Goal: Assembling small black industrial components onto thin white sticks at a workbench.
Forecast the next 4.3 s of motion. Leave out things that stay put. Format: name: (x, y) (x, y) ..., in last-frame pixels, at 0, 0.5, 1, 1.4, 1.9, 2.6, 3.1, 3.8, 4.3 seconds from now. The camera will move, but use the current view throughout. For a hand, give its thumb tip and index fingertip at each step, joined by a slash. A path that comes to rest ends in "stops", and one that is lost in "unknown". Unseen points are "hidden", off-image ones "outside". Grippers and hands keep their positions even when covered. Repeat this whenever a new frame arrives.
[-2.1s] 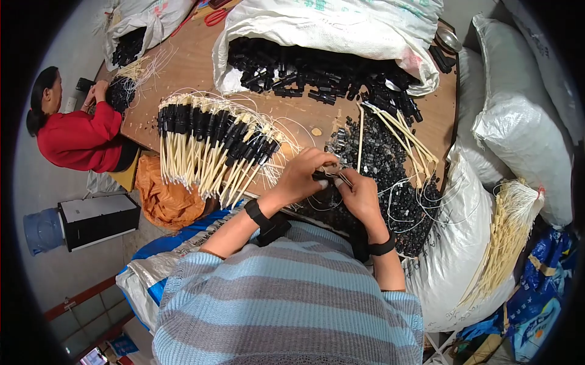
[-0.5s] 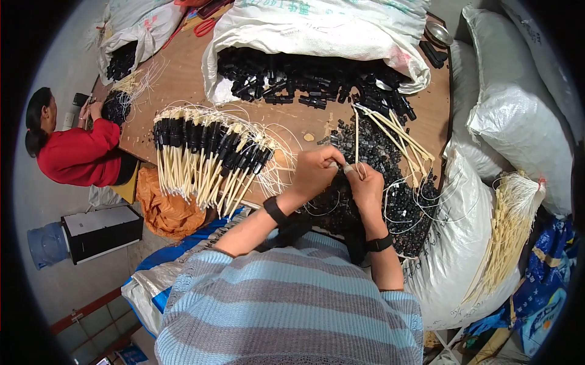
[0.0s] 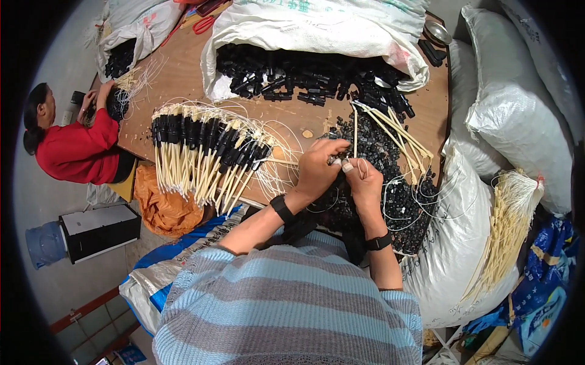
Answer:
white stick with string and black sleeve: (335, 164) (333, 164) (347, 167) (331, 160) (307, 145) (320, 154) (316, 155) (319, 167) (321, 158)
left hand: (337, 159)/(344, 151) (333, 164)/(339, 158) (335, 171)/(347, 160) (327, 165)/(339, 152) (298, 150)/(309, 136) (308, 160)/(323, 142) (305, 159)/(318, 144) (320, 175)/(327, 157) (321, 160)/(329, 146)
right hand: (344, 165)/(342, 163) (344, 166)/(344, 165) (366, 167)/(364, 162) (362, 172)/(359, 162) (411, 167)/(411, 162) (342, 150)/(337, 147) (351, 160)/(357, 143) (338, 176)/(332, 158) (339, 168)/(339, 159)

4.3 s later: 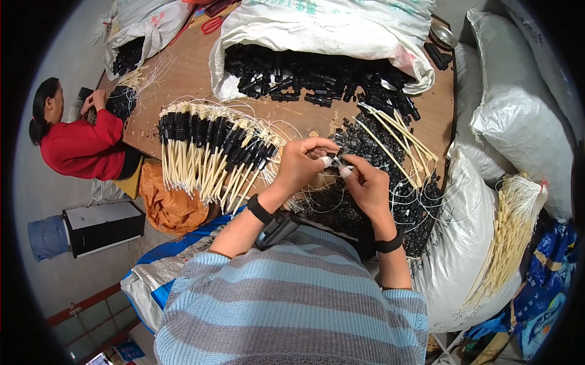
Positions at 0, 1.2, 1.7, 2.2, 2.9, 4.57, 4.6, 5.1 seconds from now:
white stick with string and black sleeve: (327, 159) (338, 165) (344, 168) (339, 164) (340, 164) (344, 163) (345, 163) (340, 165)
left hand: (328, 160)/(336, 147) (335, 165)/(342, 150) (341, 170)/(352, 160) (336, 166)/(349, 156) (335, 161)/(341, 154) (340, 168)/(351, 156) (341, 166)/(349, 155) (330, 159)/(337, 155)
right hand: (345, 169)/(345, 160) (345, 170)/(342, 167) (348, 169)/(345, 166) (347, 169)/(348, 171) (351, 170)/(353, 171) (352, 166)/(355, 159) (353, 165)/(355, 159) (347, 170)/(350, 164)

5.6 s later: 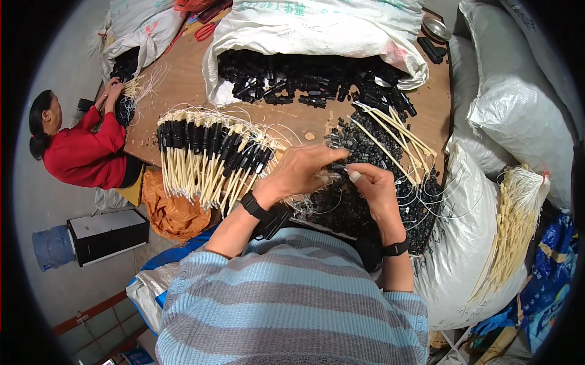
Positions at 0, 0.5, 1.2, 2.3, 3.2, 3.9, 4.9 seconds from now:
white stick with string and black sleeve: (336, 168) (329, 164) (290, 148) (256, 142) (273, 149) (214, 137) hidden
white stick with string: (384, 151) (384, 151) (384, 151) (384, 151) (384, 151) (384, 151) (350, 145)
left hand: (326, 171)/(343, 152) (326, 172)/(334, 163) (290, 153)/(294, 141) (253, 149)/(255, 133) (267, 153)/(271, 138) (221, 141)/(210, 120) (309, 132)/(316, 124)
right hand: (346, 173)/(343, 166) (346, 178)/(340, 160) (334, 165)/(344, 150) (328, 166)/(328, 156) (311, 154)/(305, 143) (327, 192)/(321, 178) (378, 172)/(379, 165)

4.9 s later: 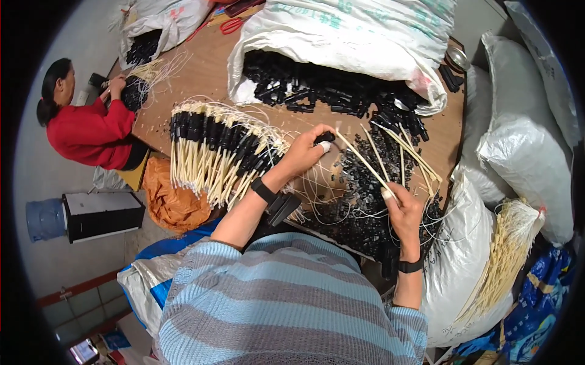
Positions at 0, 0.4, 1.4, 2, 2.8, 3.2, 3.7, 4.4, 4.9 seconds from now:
white stick with string: (364, 162) (357, 188) (320, 173) (320, 180) (337, 187) (342, 192) (335, 183) (313, 179) (223, 158)
black plastic sleeve: (324, 138) (347, 183) (332, 174) (334, 183) (353, 190) (357, 193) (347, 181) (345, 187) (237, 142)
left hand: (325, 144)/(333, 137) (348, 194)/(360, 185) (321, 175)/(337, 165) (330, 181)/(340, 176) (335, 150)/(346, 137) (355, 188)/(371, 186) (341, 176)/(347, 166) (339, 187)/(352, 181) (244, 149)/(238, 131)
right hand: (386, 192)/(388, 185) (376, 192)/(378, 183) (352, 186)/(352, 178) (344, 188)/(344, 178) (363, 188)/(362, 186) (360, 183)/(357, 180) (356, 186)/(357, 179) (355, 190)/(359, 189) (339, 188)/(341, 176)

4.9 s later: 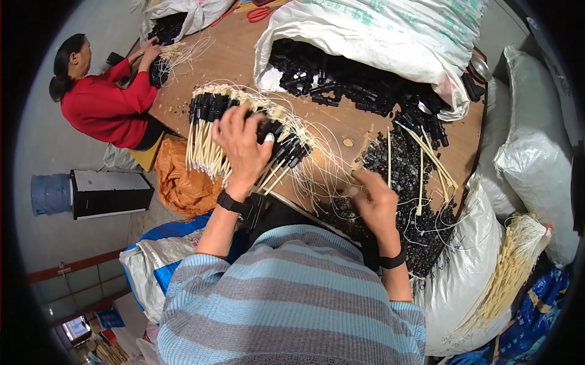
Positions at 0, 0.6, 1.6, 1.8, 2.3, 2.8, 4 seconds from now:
white stick with string: (389, 160) (384, 162) (370, 183) (369, 164) (357, 160) (323, 151) (344, 169)
black plastic sleeve: hidden (368, 116) (363, 179) (349, 161) (337, 158) (328, 146) (351, 168)
left hand: (267, 135)/(262, 117) (361, 127)/(362, 121) (365, 183)/(381, 174) (350, 170)/(357, 156) (340, 167)/(353, 153) (337, 157)/(338, 151) (343, 175)/(356, 166)
right hand: (359, 183)/(362, 172) (383, 181)/(391, 184) (392, 187)/(399, 163) (424, 183)/(416, 175) (475, 201)/(479, 202) (422, 188)/(409, 188) (366, 187)/(368, 181)

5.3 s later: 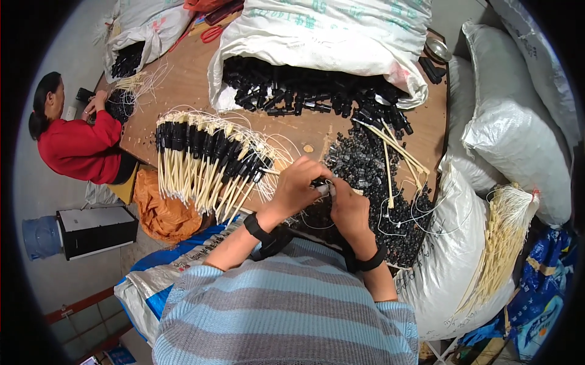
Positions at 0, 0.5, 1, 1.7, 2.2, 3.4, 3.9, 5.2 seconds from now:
white stick with string: (315, 182) (310, 185) (315, 191) (324, 190) (321, 183) (283, 172) hidden hidden
black plastic sleeve: (322, 185) (320, 186) (335, 191) (339, 191) (334, 185) (315, 176) hidden hidden
white stick with string: (388, 173) (388, 173) (388, 173) (388, 173) (388, 173) (388, 173) (388, 173) (334, 173)
left hand: (320, 187)/(327, 177) (317, 186)/(322, 183) (315, 160)/(322, 150) (334, 185)/(345, 178) (328, 181)/(334, 176) (306, 179)/(310, 176) (287, 138)/(295, 118) (307, 163)/(320, 159)
right hand: (335, 190)/(333, 179) (329, 191)/(328, 182) (344, 187)/(343, 184) (340, 186)/(340, 181) (336, 187)/(338, 179) (321, 186)/(327, 185) (343, 170)/(349, 160) (355, 184)/(349, 176)

